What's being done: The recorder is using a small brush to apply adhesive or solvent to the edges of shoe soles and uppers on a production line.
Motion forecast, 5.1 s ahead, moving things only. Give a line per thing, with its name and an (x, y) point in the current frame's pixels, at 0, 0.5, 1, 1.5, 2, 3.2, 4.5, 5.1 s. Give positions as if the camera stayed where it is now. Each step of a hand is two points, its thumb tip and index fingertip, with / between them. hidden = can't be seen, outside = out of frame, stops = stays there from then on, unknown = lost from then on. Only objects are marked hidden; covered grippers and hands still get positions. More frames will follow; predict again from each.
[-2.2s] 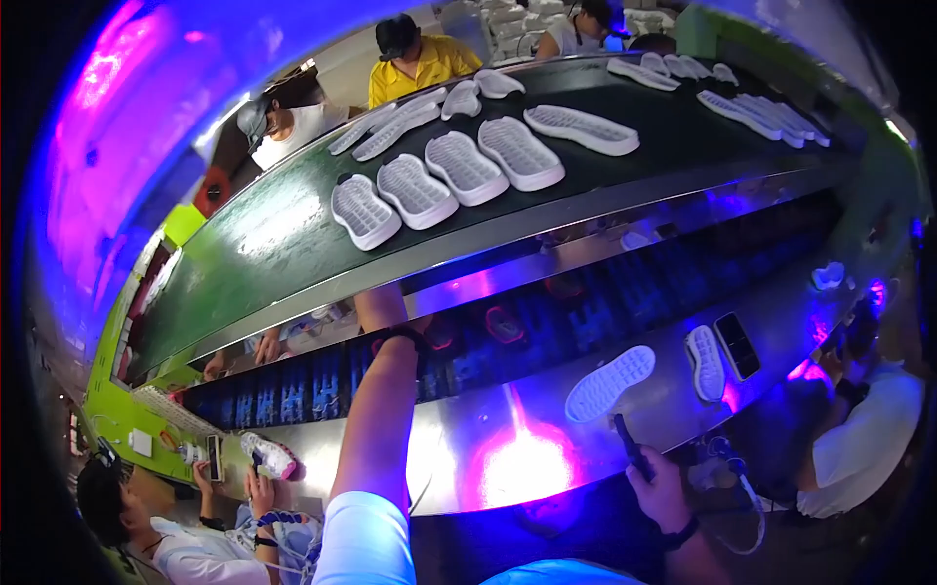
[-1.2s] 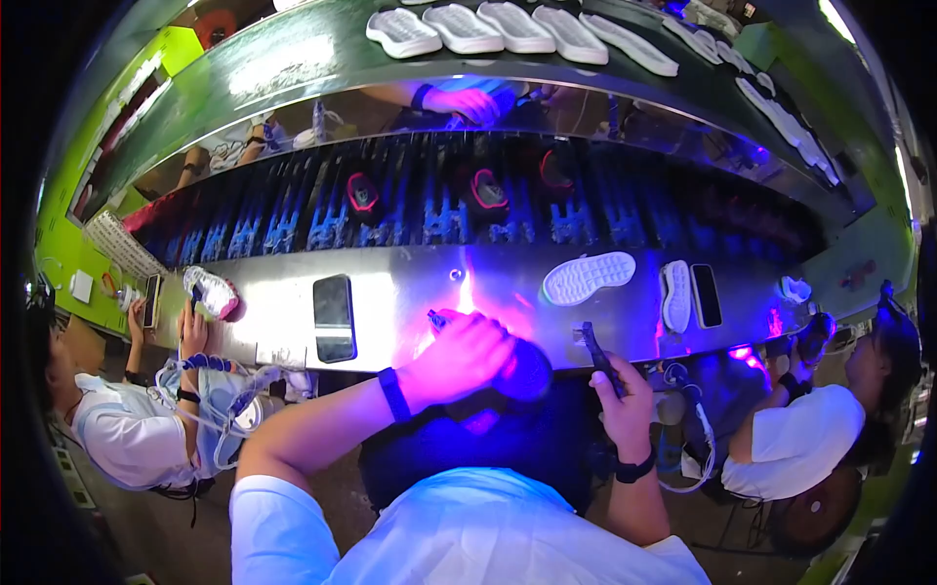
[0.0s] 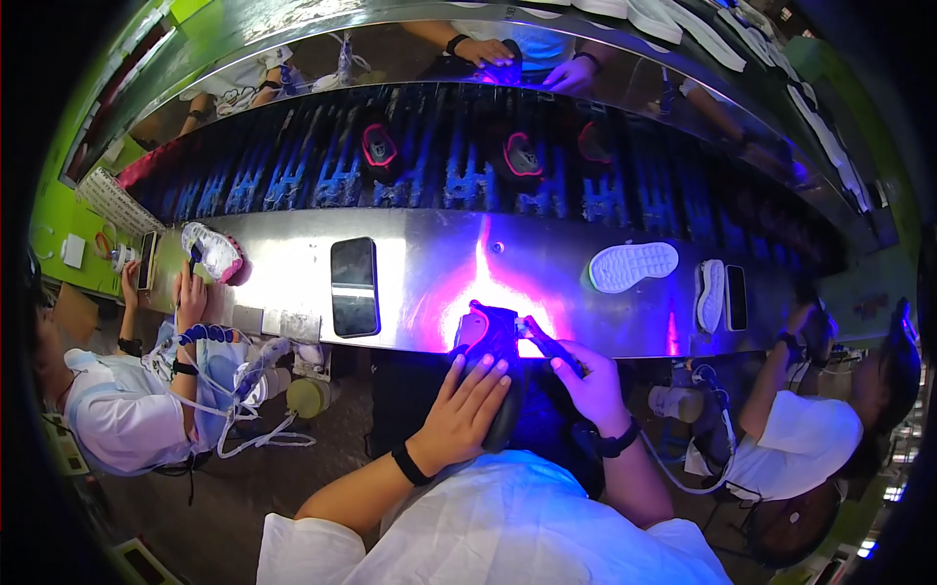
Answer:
small adhesive brush: (550, 345) (553, 371) (560, 381) (570, 395) (588, 415) (613, 333) (604, 379) (604, 404)
black shoe upper with pink trim: (492, 366) (491, 365) (495, 370) (501, 368) (521, 362) (548, 305) (551, 377) (530, 368)
left hand: (500, 416)/(506, 376) (504, 416)/(508, 373) (514, 411)/(513, 369) (532, 412)/(529, 357) (553, 393)/(547, 331) (530, 328)/(542, 265) (559, 393)/(558, 359) (536, 372)/(531, 340)
right hand: (554, 364)/(556, 346) (554, 388)/(555, 366) (559, 401)/(560, 376) (570, 417)/(566, 393) (584, 441)/(580, 418) (605, 358)/(608, 333) (606, 399)/(609, 373) (609, 422)/(606, 395)

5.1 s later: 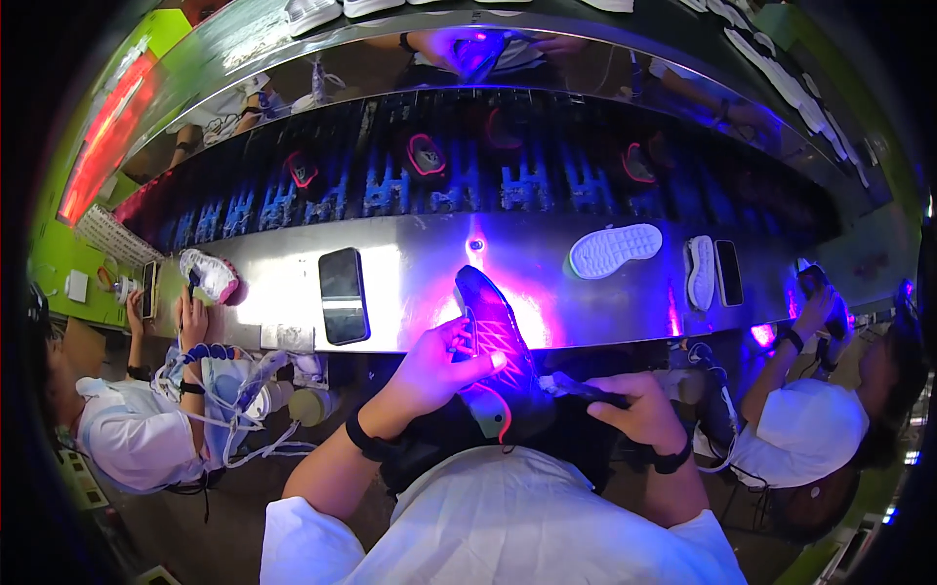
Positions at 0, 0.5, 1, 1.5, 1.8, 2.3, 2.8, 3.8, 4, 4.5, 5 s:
small adhesive brush: (580, 389) (607, 395) (612, 377) (592, 350) (578, 351) (594, 331) (631, 329) (634, 340) (627, 324) (656, 346) (563, 345)
black shoe upper with pink trim: (499, 358) (517, 361) (518, 379) (500, 360) (490, 362) (528, 373) (331, 165) (375, 155) stops
black shoe upper with pink trim: (502, 127) (502, 127) (502, 127) (502, 127) (502, 127) (502, 127) (502, 127) (492, 158) (595, 278) (540, 360) (487, 373)
left hand: (499, 362)/(497, 331) (512, 352)/(502, 322) (497, 343)/(518, 353) (480, 348)/(526, 366) (477, 351)/(530, 371) (509, 351)/(539, 332) (361, 163)/(331, 160) (462, 184)/(461, 152) (487, 312)/(504, 267) (526, 345)/(542, 310) (519, 419)/(502, 375)
right hand: (587, 407)/(582, 379) (612, 417)/(609, 389) (623, 398)/(623, 367) (603, 369)/(598, 336) (588, 371)/(582, 336) (590, 360)/(597, 329) (620, 359)/(624, 336) (622, 359)/(628, 337) (623, 349)/(627, 322) (647, 367)/(657, 334) (575, 364)/(572, 336)

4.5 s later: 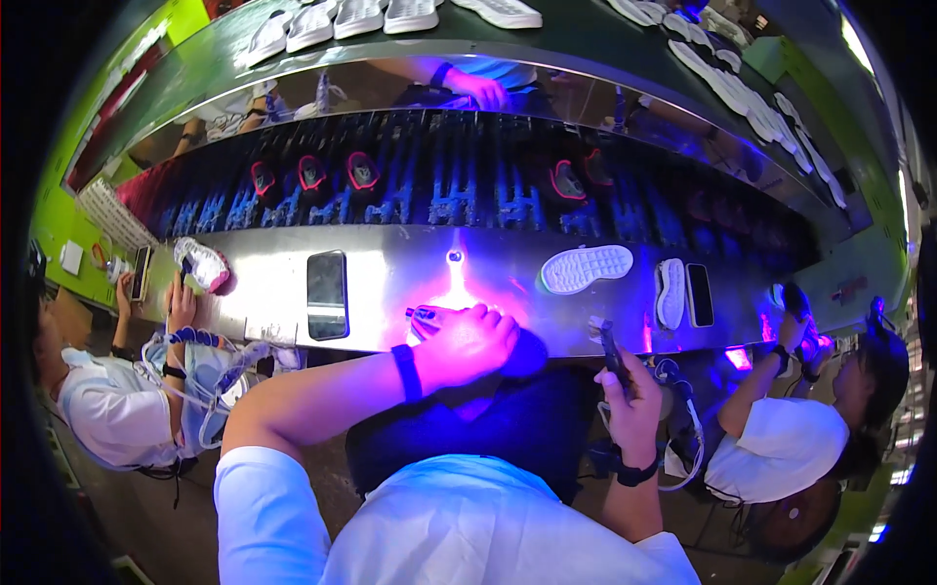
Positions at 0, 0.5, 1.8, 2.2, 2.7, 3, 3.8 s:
small adhesive brush: (612, 354) (524, 351) (524, 385) (541, 396) (564, 410) (589, 380) (567, 338)
black shoe upper with pink trim: (483, 345) (441, 359) (450, 364) (473, 367) (512, 353) (518, 322) (486, 295)
left hand: (489, 349)/(504, 317) (478, 418)/(461, 372) (476, 425)/(476, 370) (497, 408)/(489, 355) (524, 379)/(513, 328) (536, 361)/(526, 300) (475, 357)/(485, 286)
right hand: (602, 374)/(614, 343) (534, 369)/(532, 343) (530, 405)/(524, 377) (542, 416)/(535, 386) (562, 435)/(561, 406) (594, 402)/(595, 368) (566, 363)/(564, 333)

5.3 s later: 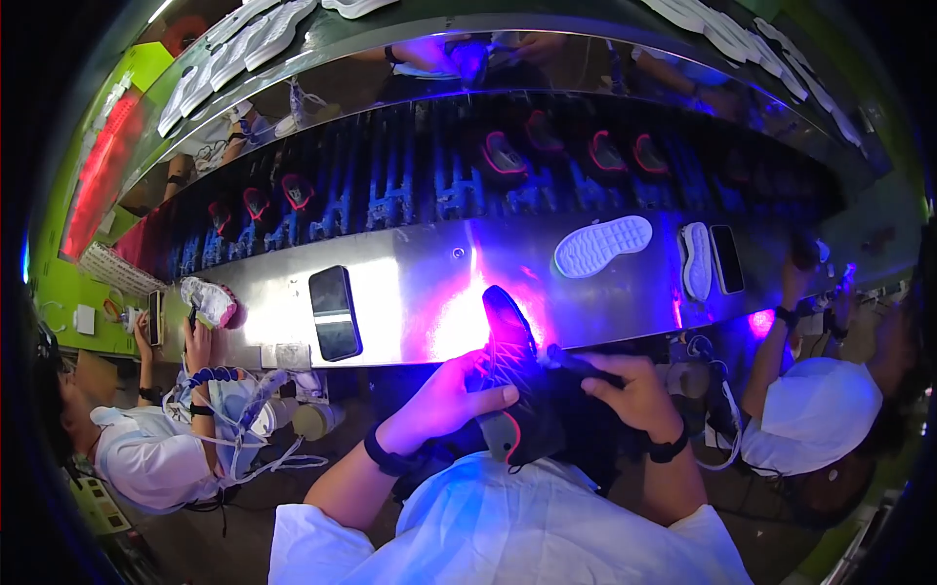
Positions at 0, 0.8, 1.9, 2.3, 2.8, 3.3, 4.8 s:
small adhesive brush: (580, 366) (592, 395) (579, 342) (572, 341) (587, 335) (638, 330) (629, 322)
black shoe upper with pink trim: (515, 377) (494, 369) (491, 361) (492, 363) (528, 332) (381, 170) (323, 180)
left hand: (515, 396)/(518, 360) (500, 373)/(490, 347) (461, 344)/(503, 362) (471, 355)/(521, 382) (502, 308)/(528, 297) (398, 153)/(374, 143) (514, 133)/(497, 127)
right hand: (581, 387)/(576, 359) (602, 416)/(592, 384) (602, 361)/(585, 326) (588, 362)/(575, 326) (588, 362)/(589, 328) (629, 354)/(630, 335) (623, 342)/(631, 321)

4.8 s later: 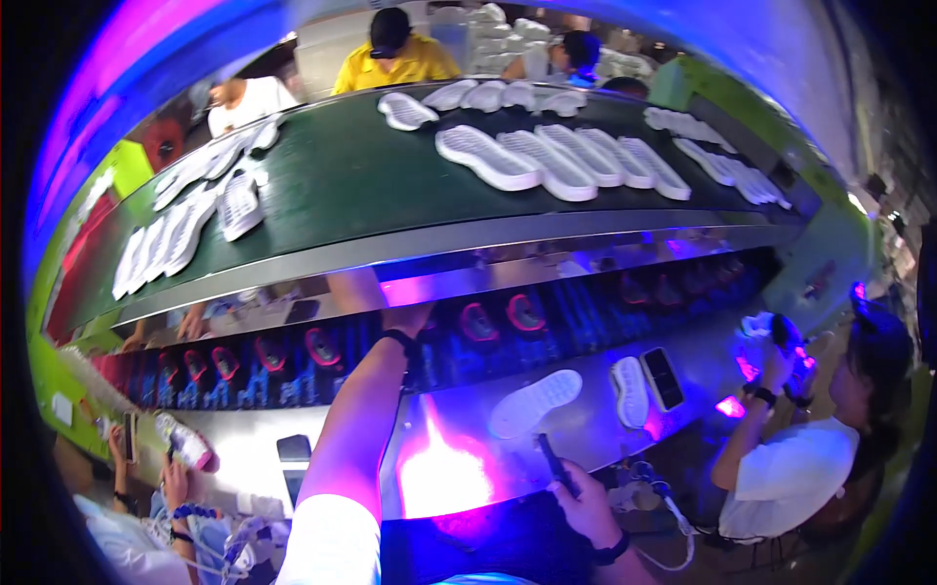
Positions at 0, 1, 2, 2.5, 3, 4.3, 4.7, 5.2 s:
small adhesive brush: (556, 465) (579, 474) (492, 494) (507, 519) (519, 529) (561, 487) (542, 472) (547, 484)
black shoe upper with pink trim: hidden (474, 460) (431, 535) (430, 533) (443, 532) (471, 480) (459, 472) (487, 524)
left hand: (435, 296)/(421, 290) (473, 460)/(477, 444) (470, 566)/(456, 541) (462, 566)/(462, 538) (480, 558)/(464, 521) (516, 491)/(484, 444) (459, 500)/(453, 442) (505, 555)/(490, 493)
right hand: (552, 485)/(560, 463) (573, 496)/(579, 469) (499, 508)/(493, 487) (512, 533)/(505, 511) (527, 545)/(515, 524) (570, 502)/(562, 476) (543, 497)/(537, 472) (553, 505)/(542, 476)

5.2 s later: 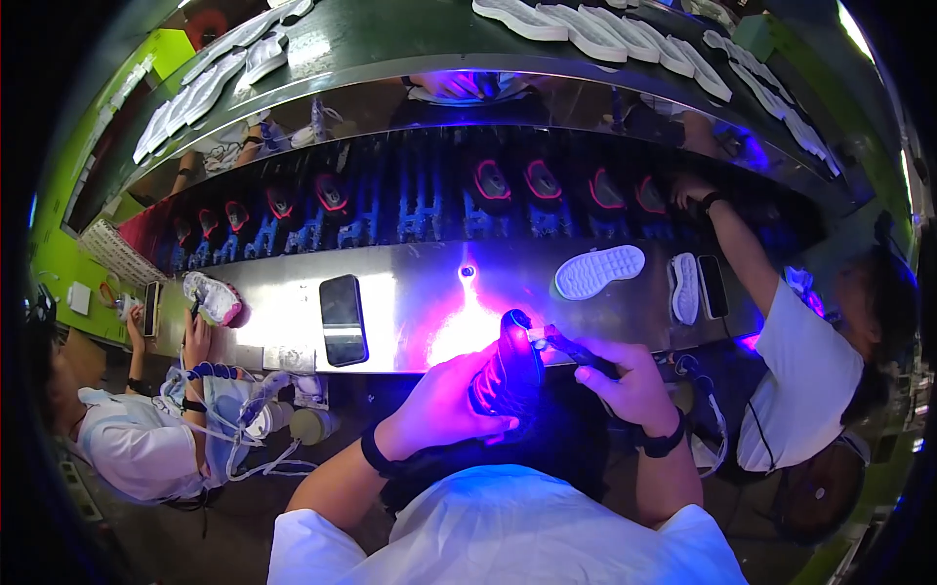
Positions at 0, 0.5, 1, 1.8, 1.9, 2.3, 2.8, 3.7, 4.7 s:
small adhesive brush: (574, 351) (565, 369) (572, 391) (601, 389) (604, 387) (596, 363) (582, 368) (614, 349) (631, 337)
black shoe upper with pink trim: (508, 377) (514, 383) (498, 374) (508, 381) (511, 385) (513, 379) (510, 380) (416, 222) hidden
left hand: (515, 427)/(512, 350) (519, 404)/(518, 369) (506, 376)/(502, 352) (493, 354)/(512, 364) (493, 356)/(520, 370) (476, 358)/(521, 371) (477, 358)/(537, 378) (431, 213)/(401, 197) (441, 159)/(430, 155)
right hand: (576, 376)/(570, 340) (571, 393)/(568, 364) (579, 407)/(569, 381) (615, 410)/(608, 379) (617, 407)/(609, 375) (609, 381)/(598, 348) (583, 383)/(575, 350) (605, 379)/(604, 354) (622, 359)/(624, 341)

